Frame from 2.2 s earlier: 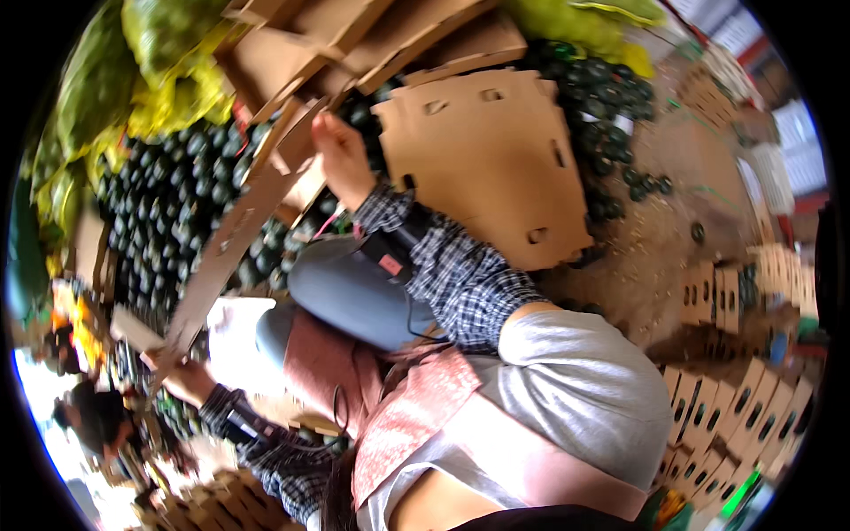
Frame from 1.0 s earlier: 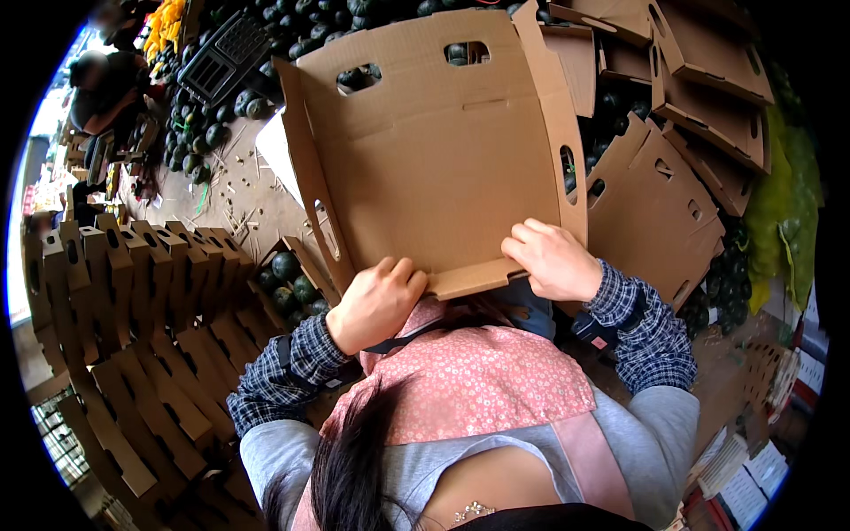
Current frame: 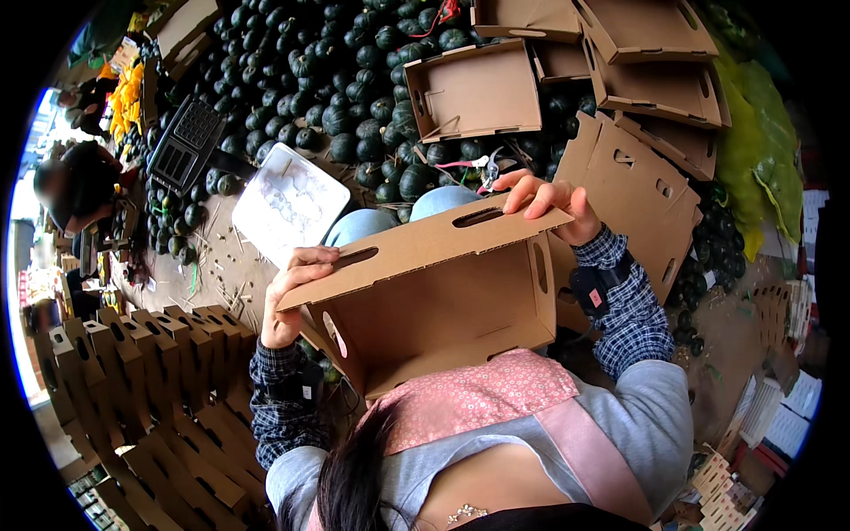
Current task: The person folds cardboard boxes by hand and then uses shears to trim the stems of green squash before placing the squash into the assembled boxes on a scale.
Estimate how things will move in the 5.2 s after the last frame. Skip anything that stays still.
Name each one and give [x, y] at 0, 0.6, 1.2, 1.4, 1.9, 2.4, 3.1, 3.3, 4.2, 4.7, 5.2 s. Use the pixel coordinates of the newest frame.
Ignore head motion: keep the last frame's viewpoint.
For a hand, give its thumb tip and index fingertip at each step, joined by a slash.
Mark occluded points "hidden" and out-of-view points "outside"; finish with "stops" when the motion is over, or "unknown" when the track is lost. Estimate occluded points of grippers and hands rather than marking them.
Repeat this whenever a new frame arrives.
brown cardboard tray box: [631, 212] [631, 212] [631, 212] [614, 231] [624, 259] [516, 224] [398, 206] [395, 193] [414, 256] [430, 269] [440, 279]
left hand: [302, 303]/[325, 263] [354, 287]/[349, 238] [561, 191]/[538, 111] [550, 214]/[534, 200] [546, 207]/[546, 202] [249, 173]/[235, 143] [340, 312]/[325, 291] [374, 317]/[365, 284] [301, 267]/[307, 235] [319, 270]/[305, 256] [352, 247]/[361, 213]
right hand: [578, 198]/[532, 217] [477, 265]/[462, 198] unknown

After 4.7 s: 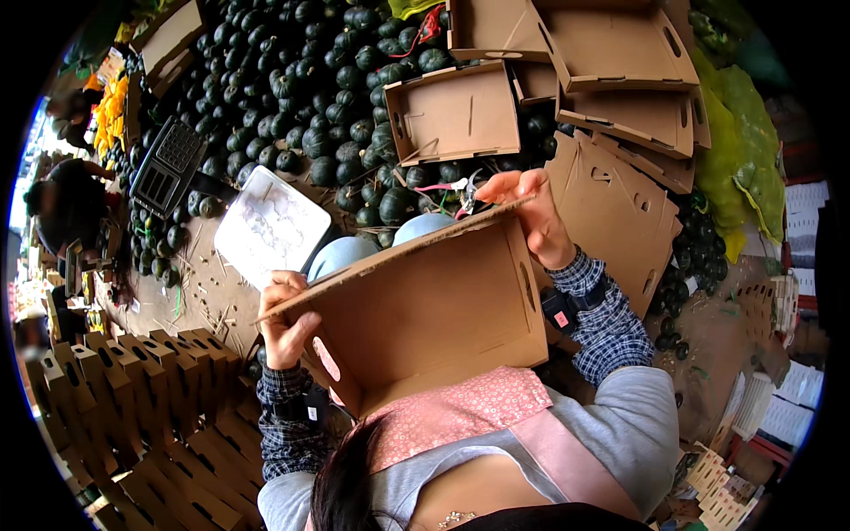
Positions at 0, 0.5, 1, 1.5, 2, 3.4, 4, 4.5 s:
brown cardboard tray box: [611, 219] [611, 219] [600, 250] [599, 265] [577, 164] [393, 290] [390, 288] [408, 329]
left hand: [306, 307]/[292, 294] [338, 283]/[345, 248] [529, 243]/[532, 219] [532, 253]/[520, 241] [239, 169]/[247, 130] [283, 302]/[280, 258] [313, 311]/[315, 283] [334, 343]/[328, 320]
right hand: [534, 226]/[508, 214] [453, 236]/[451, 218] [711, 204]/[725, 204] [664, 312]/[660, 310] [725, 263]/[715, 249] [522, 219]/[510, 191] [491, 204]/[456, 199] [528, 239]/[499, 237]

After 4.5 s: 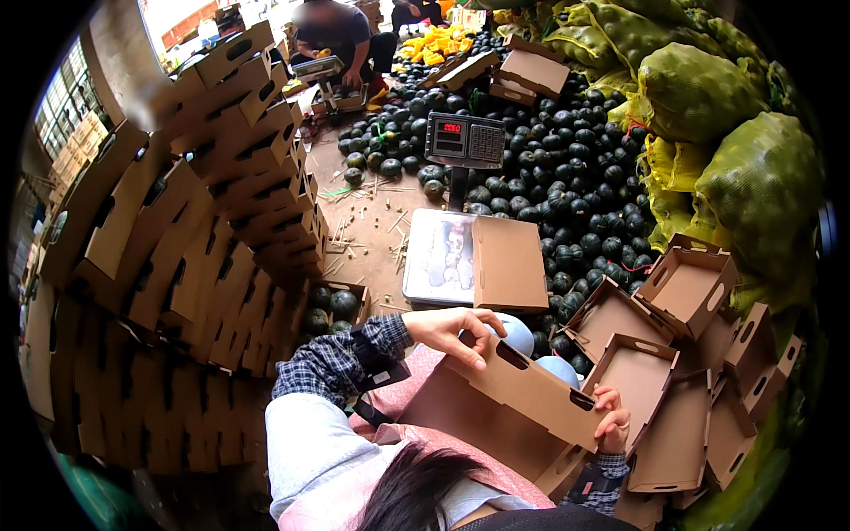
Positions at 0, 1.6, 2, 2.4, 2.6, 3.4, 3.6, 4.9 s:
brown cardboard tray box: [509, 263] [435, 273] [476, 248] [476, 248] [476, 248] [463, 250] [459, 263] [477, 234]
brown cardboard tray box: hidden [685, 315] [685, 315] [567, 301] [572, 300] [543, 263] [543, 263] hidden
pink-handled shears: [572, 382] [572, 382] [572, 382] [572, 382] [575, 379] [559, 349] [538, 319] [656, 394]
left hand: [476, 367]/[481, 353] [409, 234]/[424, 217] [490, 271]/[514, 257] [511, 313]/[537, 293] [537, 298]/[537, 297] [434, 279]/[449, 275] [425, 295]/[442, 269] [523, 237]/[529, 219]

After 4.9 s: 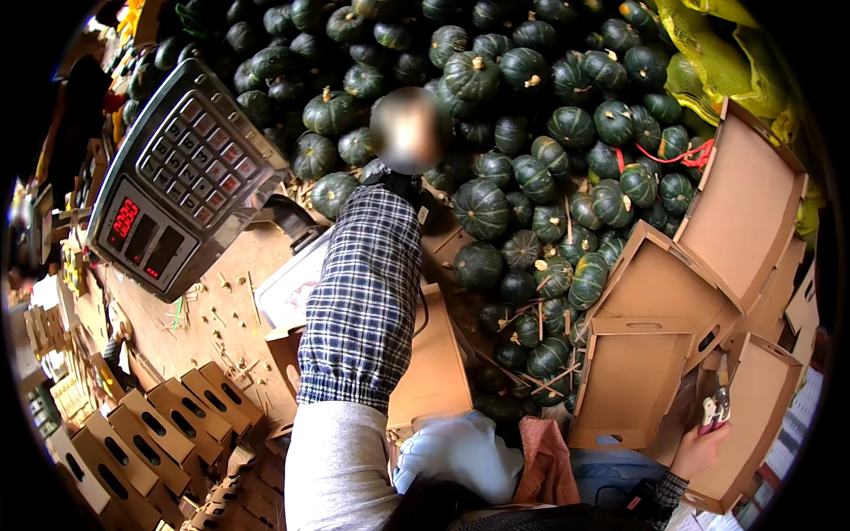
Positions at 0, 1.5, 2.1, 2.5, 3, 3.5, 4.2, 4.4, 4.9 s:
brown cardboard tray box: [418, 358] [418, 358] [418, 358] [418, 358] [418, 358] [418, 358] [418, 358] [418, 358] [365, 349]
pink-handled shears: [715, 409] [606, 426] [602, 309] [592, 293] [605, 409] [577, 309] [600, 401] [594, 433] [614, 187]
dark green squash: hidden [501, 383] [448, 360] [449, 367] [450, 376] [450, 376] [450, 376] [417, 376] [362, 374]
striped green squash: hidden hidden hidden [472, 163] [472, 324] [451, 352] [365, 336] stops
large dark green squash: hidden hidden hidden hidden hidden hidden [472, 282] [462, 311] [424, 340]
left hand: [435, 144]/[427, 107] [428, 314]/[506, 313] [436, 350]/[431, 316] [491, 168]/[495, 127] [420, 293]/[455, 252] [442, 362]/[424, 291] [467, 314]/[449, 259] [412, 299]/[470, 280] [378, 388]/[341, 352]
right hand: [705, 425]/[727, 417] [578, 331]/[588, 287] [548, 296]/[552, 289] [537, 298]/[547, 292] [521, 342]/[564, 294] [535, 271]/[547, 255] [516, 318]/[551, 270] [533, 365]/[566, 333] [608, 182]/[621, 164]

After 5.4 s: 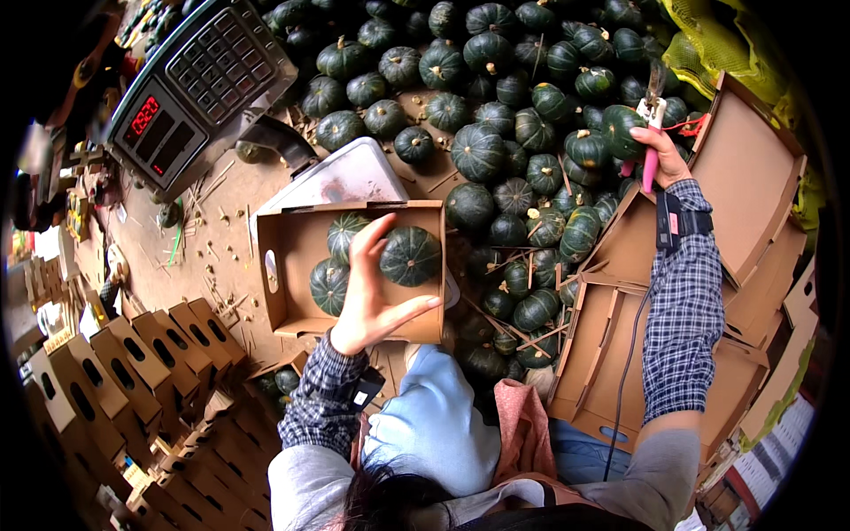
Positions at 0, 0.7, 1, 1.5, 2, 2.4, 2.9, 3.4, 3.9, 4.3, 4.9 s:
pink-handled shears: [651, 117] [608, 252] [605, 121] [610, 167] [522, 277] [533, 262] [544, 296] [574, 303] [594, 304] [586, 307] [584, 313]
small green squash with orange spot: [624, 133] [390, 312] [386, 308] [386, 308] [386, 308] [386, 308] [386, 308] [386, 308] [386, 308] [386, 308] [395, 303]
dark green squash: hidden hidden hidden [583, 168] [451, 254] [473, 265] [291, 238] [295, 245] [295, 245] [298, 233] [290, 241]
left hand: [437, 304]/[385, 214] [403, 329]/[399, 299] [372, 308]/[356, 309] [406, 233]/[402, 208] [411, 217]/[462, 211] [450, 253]/[470, 218] [318, 238]/[271, 214] [309, 265]/[233, 255] [319, 257]/[275, 230] [319, 247]/[305, 209] [407, 313]/[388, 275]
right hand: [638, 138]/[620, 128] [574, 258]/[588, 246] [576, 127]/[583, 139] [588, 148]/[584, 147] [515, 303]/[551, 257] [547, 271]/[557, 258] [528, 315]/[544, 288] [551, 310]/[569, 287] [559, 313]/[575, 291] [557, 315]/[567, 298] [558, 323]/[564, 307]

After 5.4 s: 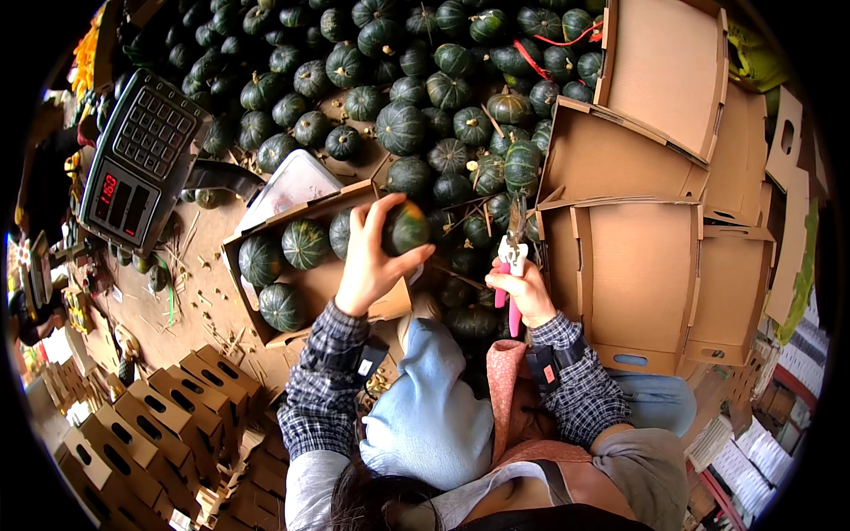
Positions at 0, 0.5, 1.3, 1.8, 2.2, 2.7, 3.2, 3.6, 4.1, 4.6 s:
pink-handled shears: [513, 252] [512, 267] [526, 249] [520, 266] [548, 248] [547, 254] [535, 257] [542, 261] stops
dark green squash: [283, 305] [283, 305] [283, 305] [283, 305] [283, 305] [268, 325] [318, 299] stops
striped green squash: [305, 244] [305, 244] [305, 244] [305, 244] [305, 244] [305, 244] [305, 244] [290, 243] [279, 311] [287, 306]
small green squash with orange spot: [404, 228] [481, 82] [485, 86] [485, 86] [485, 86] [485, 86] [485, 86] [485, 86] [485, 86] hidden
green squash with yellow patch: hidden hidden [386, 123] [351, 304] stops
left hand: [422, 244]/[403, 196] [460, 83]/[425, 67] [367, 152]/[378, 105] [353, 280]/[341, 260] [209, 317]/[176, 323] [274, 290]/[250, 278] [302, 275]/[286, 266] [314, 257]/[285, 221] [301, 308]/[283, 269] [382, 219]/[366, 201]
right hand: [494, 278]/[495, 266] [494, 288]/[496, 272] [506, 277]/[508, 260] [504, 288]/[503, 271] [529, 270]/[525, 252] [530, 274]/[526, 256] [518, 282]/[519, 259] stops

